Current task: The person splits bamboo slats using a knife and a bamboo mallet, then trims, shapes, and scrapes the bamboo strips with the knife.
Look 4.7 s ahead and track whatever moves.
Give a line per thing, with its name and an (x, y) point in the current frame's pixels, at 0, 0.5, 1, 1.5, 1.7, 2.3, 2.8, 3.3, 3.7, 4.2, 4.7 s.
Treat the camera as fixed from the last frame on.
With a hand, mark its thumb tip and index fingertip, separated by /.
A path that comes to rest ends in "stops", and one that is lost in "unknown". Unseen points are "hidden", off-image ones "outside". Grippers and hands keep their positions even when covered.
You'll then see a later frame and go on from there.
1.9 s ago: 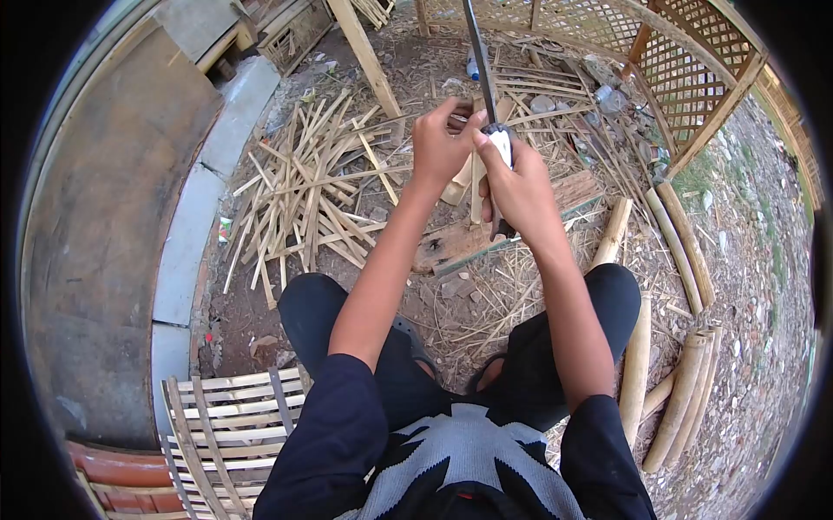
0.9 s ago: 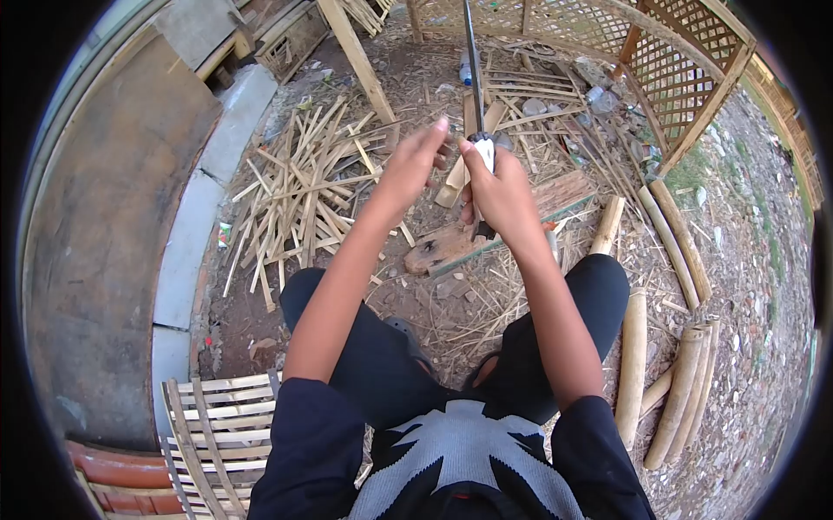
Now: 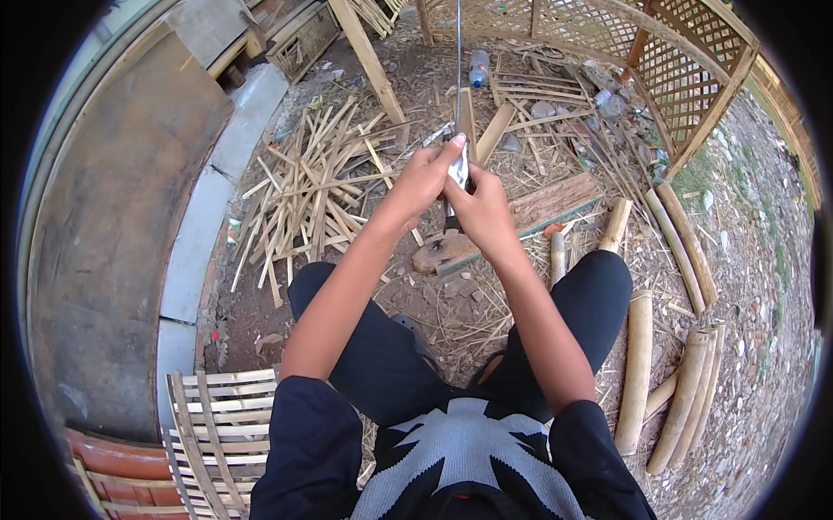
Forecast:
long knife with white and black handle: (458, 125) (440, 116) (435, 115) (444, 115) (452, 114) (461, 115) (454, 113) (455, 118) (458, 121) (463, 121) (472, 123)
round bamboo mallet stick: (558, 263) (558, 263) (558, 263) (551, 215) (571, 171) (662, 12) outside outside (455, 52) outside outside
flat bamboo slat: (470, 140) (470, 140) (470, 140) (470, 140) (470, 140) (441, 130) (435, 129) (434, 129) (434, 132) (441, 131) (453, 128)
left hand: (458, 140)/(470, 169) (439, 128)/(447, 160) (437, 130)/(451, 156) (447, 128)/(458, 159) (455, 128)/(467, 160) (467, 141)/(478, 170) (460, 135)/(471, 165) (458, 145)/(468, 172) (458, 144)/(470, 166) (463, 152)/(477, 169) (471, 154)/(479, 173)
right hand: (444, 175)/(449, 185) (581, 168)/(572, 176) (555, 286)/(562, 291) (557, 272)/(563, 274) (579, 214)/(585, 214) outside outside (567, 8)/outside (540, 98)/(542, 79) outside unknown

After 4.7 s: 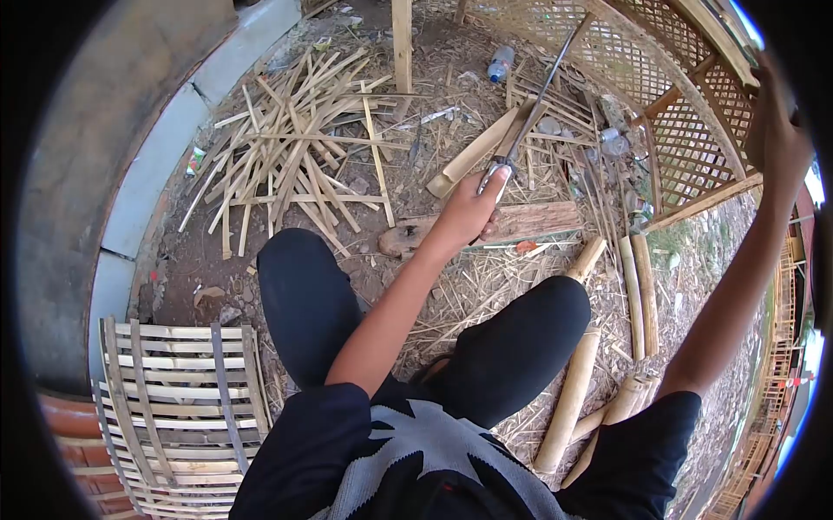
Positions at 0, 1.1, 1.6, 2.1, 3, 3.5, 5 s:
long knife with white and black handle: (518, 139) (511, 142) (497, 145) (498, 161) (489, 164) (494, 181) (467, 201)
round bamboo mallet stick: (765, 91) (679, 68) (594, 106) (563, 118) (740, 106) (706, 93) (511, 188)
left hand: (507, 172)/(502, 192) (494, 173)/(491, 199) (480, 172)/(479, 198) (484, 178)/(480, 204) (478, 186)/(469, 214) (483, 203)/(474, 217) (462, 208)/(452, 228)

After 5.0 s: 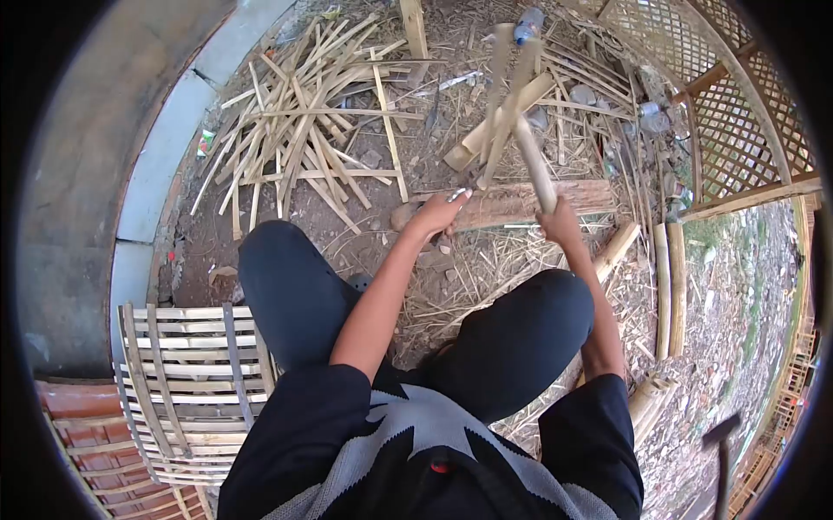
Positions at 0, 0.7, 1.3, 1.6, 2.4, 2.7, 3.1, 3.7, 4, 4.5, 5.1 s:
long knife with white and black handle: (479, 181) (495, 194) (491, 194) (492, 195) (488, 195) (489, 195) (485, 190) (491, 189) (490, 198) stops
round bamboo mallet stick: (535, 164) (572, 228) (554, 245) stops
metal hammer with wooden handle: (722, 474) (722, 474) (722, 474) (722, 474) (683, 248) (626, 219) (566, 197) (627, 164) (566, 194) (627, 164) (613, 173)
flat bamboo slat: (506, 114) (538, 143) (531, 134) (530, 133) (525, 133) (526, 133) (514, 123) (532, 125) (534, 137) (542, 141) (540, 132)
narrow bamboo strip: (493, 104) (533, 126) (525, 120) (523, 121) (517, 121) (518, 120) (505, 113) (523, 117) (527, 125) (532, 128) (531, 120)
left hand: (472, 190)/(462, 210) (470, 224)/(455, 221) (464, 223)/(451, 211) (464, 226)/(451, 215) (456, 228)/(447, 214) (456, 227)/(448, 216) (457, 220)/(450, 211) (464, 216)/(457, 208) (461, 220)/(454, 213) (454, 225)/(449, 221) (456, 223)/(451, 220)
right hand: (540, 211)/(556, 205) (560, 279)/(569, 276) (646, 439)/(667, 406) (725, 455)/(760, 452) (681, 280)/(697, 302) (615, 237)/(619, 251) (559, 214)/(565, 225) (617, 176)/(613, 190) (563, 210)/(566, 216) (609, 185)/(606, 197) (607, 193)/(601, 206)

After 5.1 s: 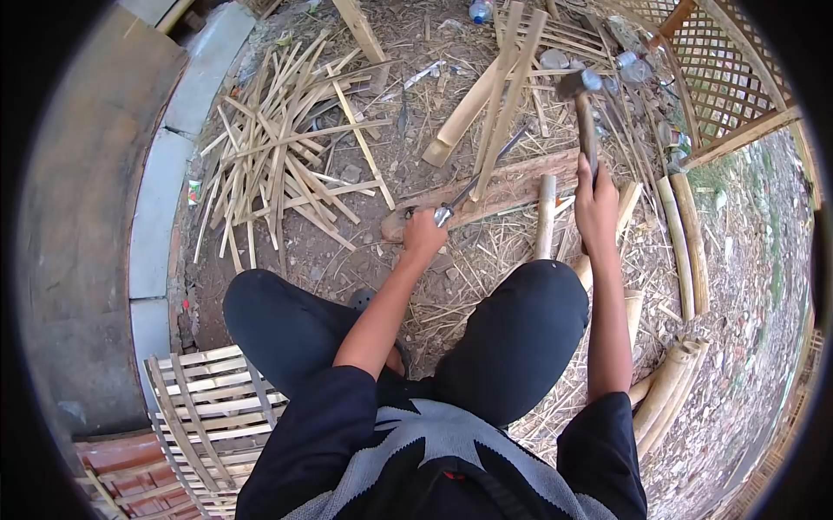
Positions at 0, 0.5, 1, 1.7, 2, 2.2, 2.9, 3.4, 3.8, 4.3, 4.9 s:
long knife with white and black handle: (467, 190) (465, 193) (463, 193) (461, 203) (464, 200) (464, 200) (461, 192) (462, 192) (463, 197) (463, 206) (463, 208)
round bamboo mallet stick: (545, 227) (545, 227) (545, 227) (545, 227) (545, 227) (545, 227) (545, 227) (555, 202) (583, 151) (646, 61) (671, 75)
metal hammer with wooden handle: (587, 136) (532, 213) (520, 182) (536, 203) (558, 148) (523, 191) (565, 240) stops
flat bamboo slat: (508, 109) (484, 112) (478, 119) (441, 119) (457, 114) (472, 117) (426, 110) (415, 123) (426, 124) (447, 144) (462, 143)
narrow bamboo strip: (495, 99) (465, 104) (456, 118) (382, 113) (403, 111) (435, 114) (376, 106) (359, 130) (368, 131) (380, 151) (404, 145)
right hand: (584, 161)/(583, 176) (534, 226)/(539, 235) (527, 203)/(536, 206) (541, 224)/(548, 229) (562, 177)/(560, 190) (528, 204)/(533, 205) (562, 252)/(573, 256) (556, 234)/(570, 232) (548, 193)/(571, 177) (608, 136)/(618, 137) (627, 125)/(632, 133)

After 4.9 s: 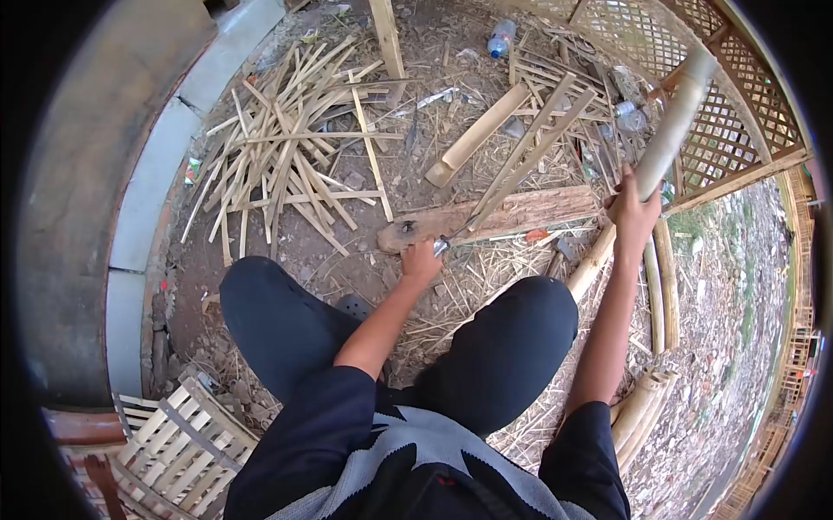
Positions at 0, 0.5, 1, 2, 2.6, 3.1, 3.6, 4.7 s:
long knife with white and black handle: (462, 227) (461, 233) (455, 232) (457, 244) (457, 245) (455, 249) (452, 253) (456, 221)
round bamboo mallet stick: (672, 133) (648, 161) (584, 189) (500, 243) (493, 244) (550, 205) (528, 194) hidden
flat bamboo slat: (534, 159) (538, 177) (452, 145) (485, 214) stops
narrow bamboo strip: (522, 148) (527, 164) (419, 134) (477, 201) stops
left hand: (439, 253)/(433, 246) (438, 256)/(431, 251) (432, 263)/(424, 256) (435, 269)/(431, 262) (442, 279)/(432, 271) (437, 283)/(430, 275) (437, 282)/(429, 275) (460, 269)/(453, 280)
right hand: (627, 168)/(630, 176) (612, 209)/(618, 216) (560, 241)/(569, 243) (521, 275)/(533, 272) (513, 297)/(530, 294) (504, 274)/(525, 269) (500, 254)/(526, 249) (576, 287)/(580, 283)

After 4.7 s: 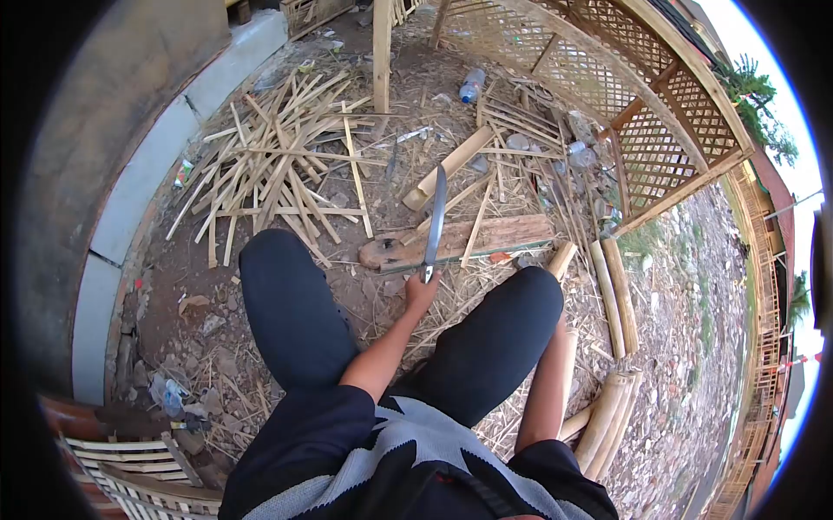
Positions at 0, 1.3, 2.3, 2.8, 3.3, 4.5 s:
long knife with white and black handle: (435, 231) (461, 240) (478, 181) hidden hidden (479, 198)
left hand: (438, 272)/(431, 284) (460, 256)/(465, 266) (467, 184)/(481, 151) (463, 169)/(479, 144) (462, 208)/(461, 186) (471, 214)/(480, 185)
right hand: (539, 286)/(542, 284) (463, 244)/(473, 246) (483, 170)/(488, 180) (462, 163)/(462, 156) (464, 198)/(467, 196) (481, 204)/(491, 197)

